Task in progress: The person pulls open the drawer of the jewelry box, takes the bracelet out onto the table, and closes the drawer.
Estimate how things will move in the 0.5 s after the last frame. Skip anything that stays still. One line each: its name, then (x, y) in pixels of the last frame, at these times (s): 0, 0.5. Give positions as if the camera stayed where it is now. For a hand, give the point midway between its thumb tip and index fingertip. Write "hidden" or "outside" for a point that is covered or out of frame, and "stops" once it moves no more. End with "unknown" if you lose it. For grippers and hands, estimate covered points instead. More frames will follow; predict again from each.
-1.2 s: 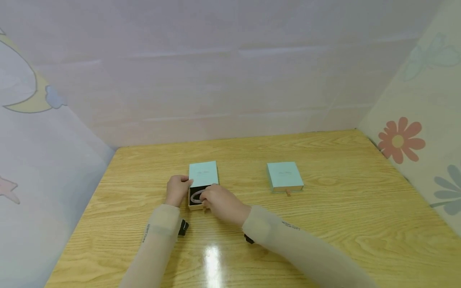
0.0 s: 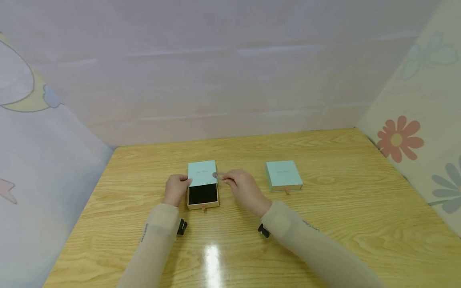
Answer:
mauve ring bracelet: (223, 176) (232, 173)
right hand: (228, 182) (240, 171)

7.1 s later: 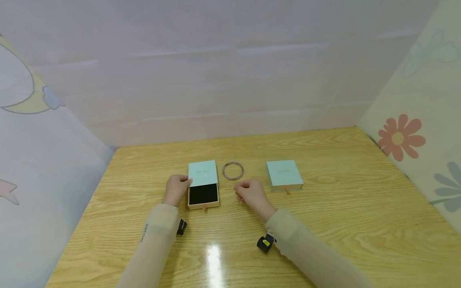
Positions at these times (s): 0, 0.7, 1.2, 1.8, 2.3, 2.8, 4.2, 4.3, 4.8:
right hand: (238, 189) (231, 196) (226, 202) (219, 210) (216, 214) (211, 215) (206, 212) stops

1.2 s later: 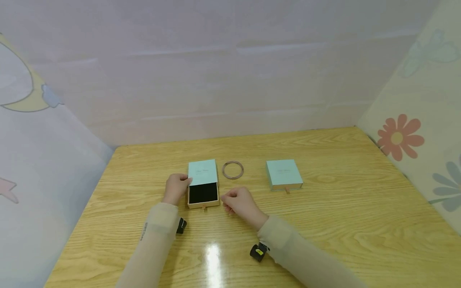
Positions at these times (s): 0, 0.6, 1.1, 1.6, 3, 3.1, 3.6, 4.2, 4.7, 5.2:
right hand: (226, 202) (219, 209) (215, 213) (210, 214) (206, 211) (206, 210) (204, 211) (205, 208) stops

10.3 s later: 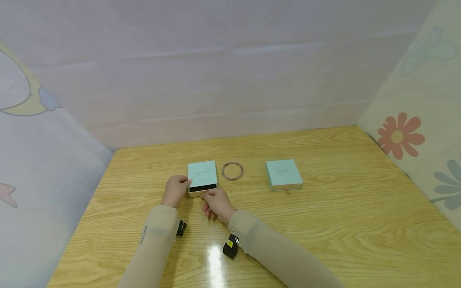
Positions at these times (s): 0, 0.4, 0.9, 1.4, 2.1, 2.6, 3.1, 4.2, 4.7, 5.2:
right hand: (205, 198) (204, 198) (204, 197) (204, 197) (204, 195) (205, 194) (205, 193) (207, 196) (211, 200) (221, 196)

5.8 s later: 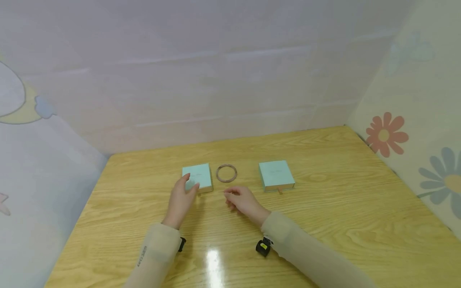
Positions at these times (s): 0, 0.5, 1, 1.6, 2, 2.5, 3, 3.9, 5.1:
left hand: (198, 180) (203, 181) (206, 182) (211, 183) (215, 184) (218, 186) (223, 187) (231, 190) (243, 195)
right hand: (229, 194) (234, 192) (238, 191) (245, 189) (250, 187) (259, 183) (268, 179) (283, 173) (294, 170)

